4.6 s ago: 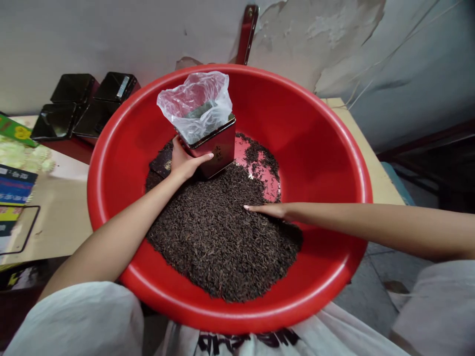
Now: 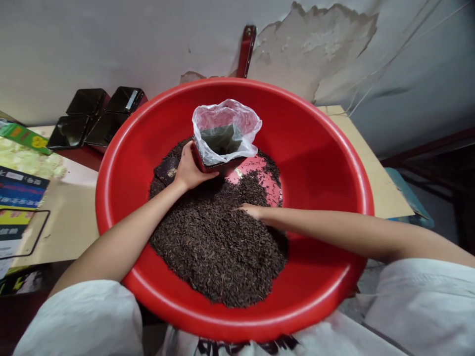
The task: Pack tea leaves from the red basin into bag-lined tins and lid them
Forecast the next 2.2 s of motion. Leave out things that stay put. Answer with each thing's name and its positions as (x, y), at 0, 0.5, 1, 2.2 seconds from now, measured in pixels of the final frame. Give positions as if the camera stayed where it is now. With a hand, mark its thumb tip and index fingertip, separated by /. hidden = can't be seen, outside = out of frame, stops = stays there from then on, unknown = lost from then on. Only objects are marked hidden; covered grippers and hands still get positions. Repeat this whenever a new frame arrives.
dark red rectangular tea tin: (218, 153) (225, 161) (221, 164) (222, 158)
clear plastic liner bag: (226, 132) (237, 148) (236, 163) (236, 141)
left hand: (217, 175)/(197, 144) (219, 183)/(210, 146) (220, 185)/(211, 147) (219, 180)/(204, 144)

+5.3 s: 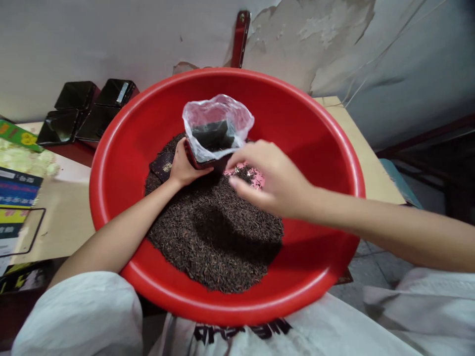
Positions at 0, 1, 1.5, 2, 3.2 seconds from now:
dark red rectangular tea tin: (212, 148) (233, 164) (230, 166) (226, 169) (216, 174)
clear plastic liner bag: (217, 127) (235, 134) (240, 155) (245, 174) (250, 177)
left hand: (214, 170)/(191, 140) (228, 183)/(216, 148) unknown
right hand: (231, 178)/(227, 174) (239, 181)/(252, 129) unknown

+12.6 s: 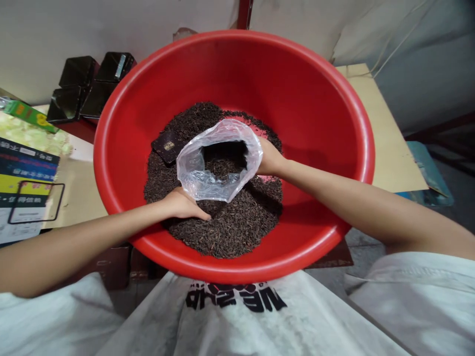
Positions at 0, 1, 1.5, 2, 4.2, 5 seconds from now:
dark red rectangular tea tin: (225, 159) (234, 154) (225, 157) (225, 155) (228, 149) (228, 158)
clear plastic liner bag: (220, 159) (226, 145) (218, 151) (219, 148) (228, 140) (226, 153)
left hand: (210, 217)/(207, 190) (240, 164)/(235, 147) (231, 236)/(221, 192) (227, 219)/(227, 203) unknown

